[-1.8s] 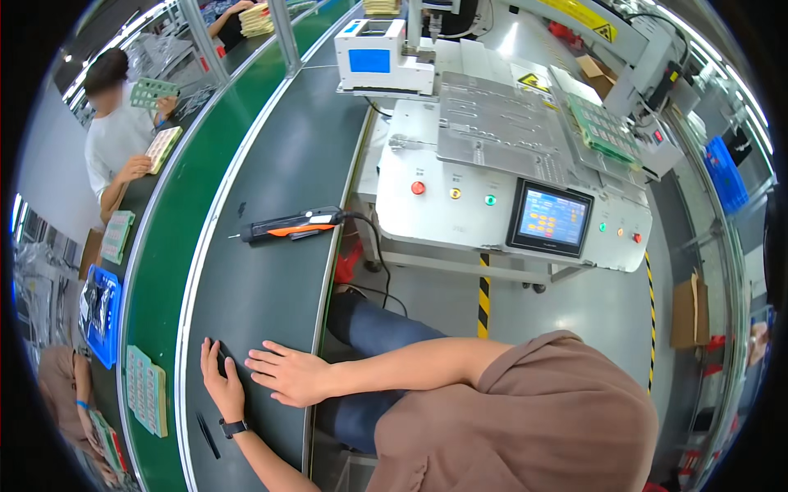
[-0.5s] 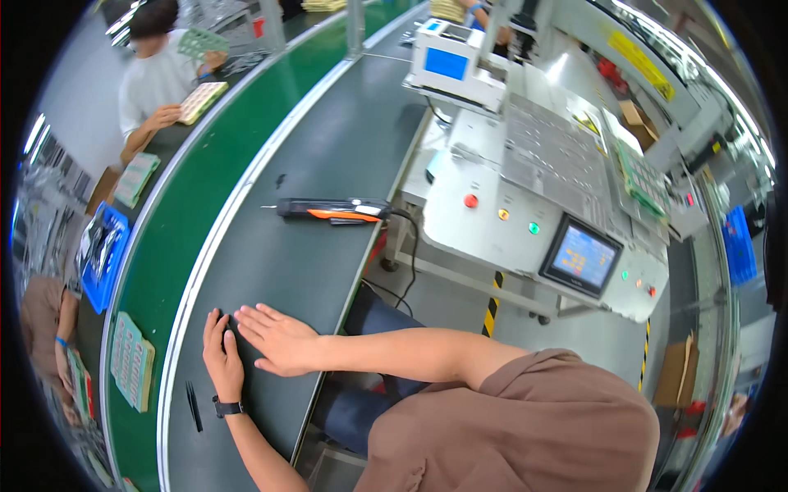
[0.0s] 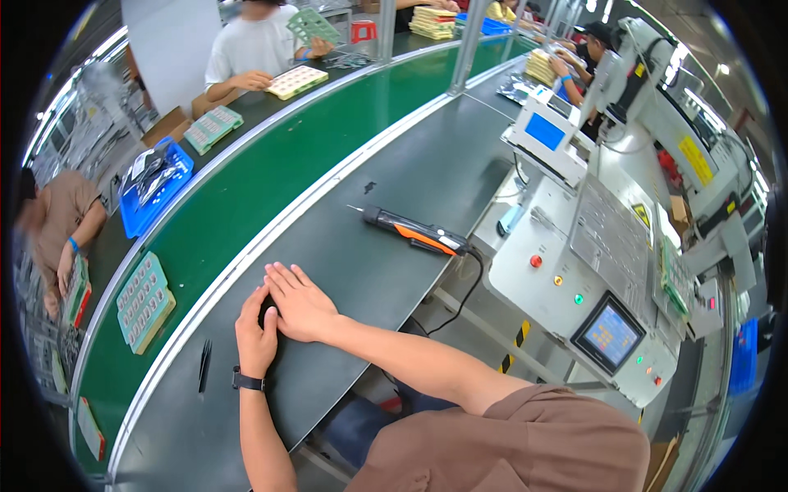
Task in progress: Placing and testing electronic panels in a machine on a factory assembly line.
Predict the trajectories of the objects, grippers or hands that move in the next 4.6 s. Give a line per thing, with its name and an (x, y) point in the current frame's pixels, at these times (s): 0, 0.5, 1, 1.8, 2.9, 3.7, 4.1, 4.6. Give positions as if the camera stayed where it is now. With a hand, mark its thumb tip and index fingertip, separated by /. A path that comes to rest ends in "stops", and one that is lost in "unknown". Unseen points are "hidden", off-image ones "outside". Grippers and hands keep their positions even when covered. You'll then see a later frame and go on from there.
left hand: (269, 311)/(266, 289) (281, 307)/(274, 283) (287, 305)/(277, 280) (294, 299)/(284, 274) (289, 291)/(287, 278) (294, 293)/(283, 272) (306, 307)/(290, 274) (304, 309)/(288, 274)

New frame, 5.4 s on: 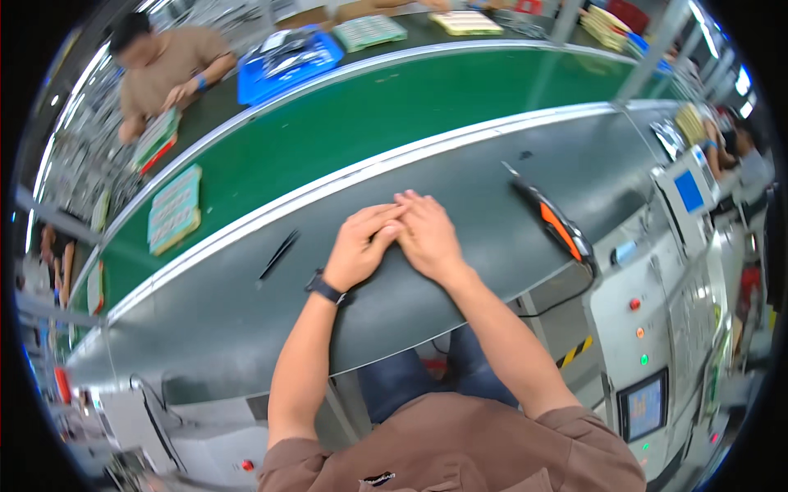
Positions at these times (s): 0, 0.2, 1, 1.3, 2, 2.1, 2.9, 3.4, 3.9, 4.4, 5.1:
left hand: (394, 227)/(400, 210) (387, 226)/(395, 212) (370, 217)/(377, 202) (372, 221)/(374, 201) (389, 231)/(394, 203) (393, 237)/(397, 202) (421, 276)/(430, 222) (422, 274)/(422, 216) (415, 270)/(418, 211) (384, 241)/(414, 210) (420, 276)/(422, 213)
right hand: (391, 224)/(395, 205) (385, 225)/(391, 212) (369, 218)/(375, 209) (364, 219)/(372, 209) (383, 219)/(388, 208) (383, 218)/(388, 205) (383, 224)/(385, 211) (376, 220)/(378, 207) (374, 219)/(380, 208) (375, 218)/(380, 206) (393, 217)/(393, 204)

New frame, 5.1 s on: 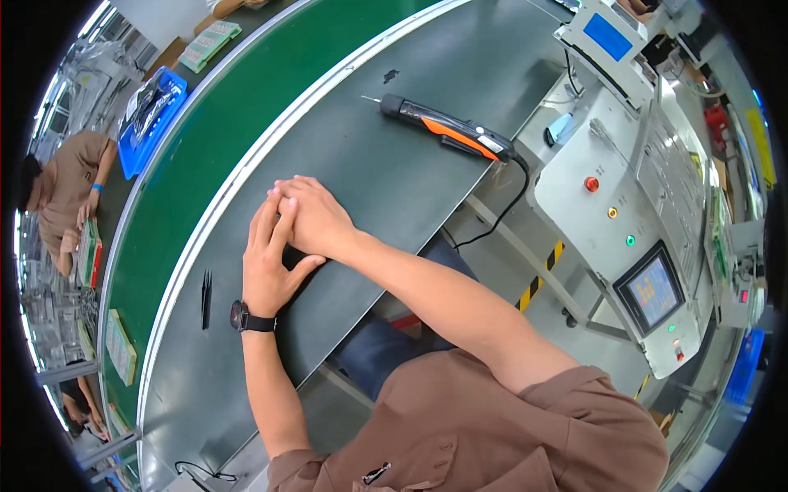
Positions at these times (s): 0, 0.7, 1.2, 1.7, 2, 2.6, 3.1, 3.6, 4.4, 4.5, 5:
left hand: (325, 256)/(292, 196) (314, 247)/(297, 200) (305, 239)/(292, 195) (310, 242)/(280, 194) (309, 238)/(282, 194) (278, 214)/(278, 192) (347, 130)/(341, 126) (345, 122)/(339, 121) (348, 120)/(346, 118) (339, 118)/(338, 118) (330, 87)/(325, 87)
right hand: (278, 211)/(275, 197) (277, 214)/(273, 198) (277, 208)/(276, 198) (280, 207)/(280, 201) (283, 209)/(281, 200) (286, 211)/(285, 203) (360, 246)/(352, 232) (360, 245)/(353, 231) (361, 243)/(358, 229) (355, 251)/(353, 243) (725, 326)/(729, 321)

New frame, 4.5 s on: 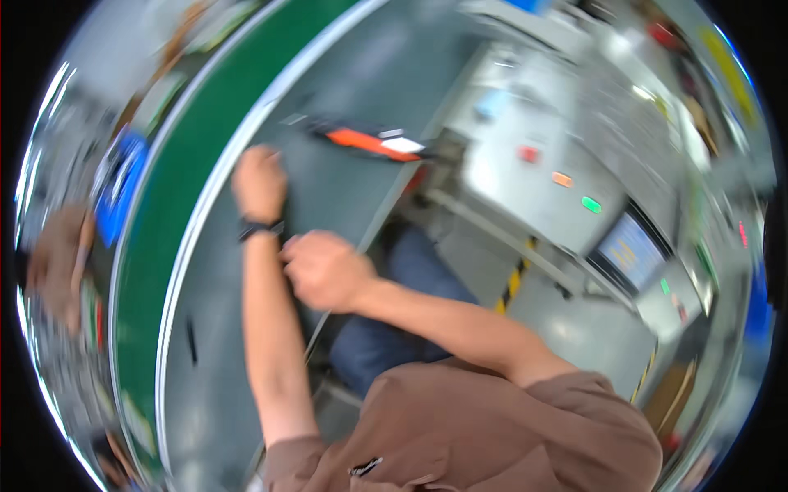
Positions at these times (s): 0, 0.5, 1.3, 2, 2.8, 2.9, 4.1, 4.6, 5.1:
green panel tray with circuit modules: (702, 240) (702, 240) (700, 224) (719, 212) (323, 325) (319, 329) (487, 242) (510, 250) (527, 235)
left hand: (273, 155)/(273, 155) (256, 129)/(254, 129) (698, 217)/(691, 191) (700, 193)/(699, 186) (296, 398)/(264, 362) (294, 403)/(261, 369) (454, 381)/(398, 336) (459, 382)/(393, 340) (447, 383)/(388, 341)
right hand: (301, 277)/(298, 270) (722, 273)/(726, 266) (711, 251)/(707, 249) (739, 238)/(736, 230) (477, 236)/(460, 204) (473, 240)/(455, 206) (618, 169)/(591, 137) (630, 177)/(603, 144) (632, 189)/(608, 155)

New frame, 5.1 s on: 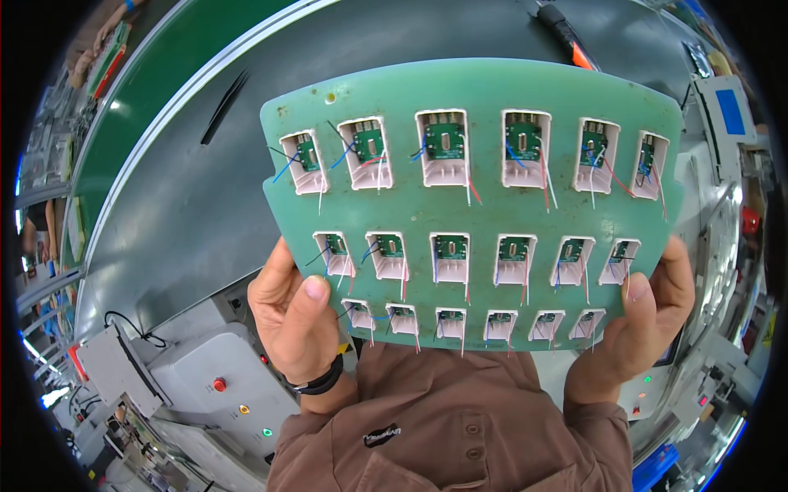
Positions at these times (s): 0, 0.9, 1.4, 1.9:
green panel tray with circuit modules: (474, 209) (448, 248) (436, 255) (487, 241)
left hand: (313, 290)/(301, 215) (316, 263)/(305, 203) (314, 282)/(297, 227) (327, 295)/(322, 230)
right hand: (631, 280)/(638, 229) (598, 226)/(595, 188) (599, 223)/(591, 179) (660, 211)/(694, 203)

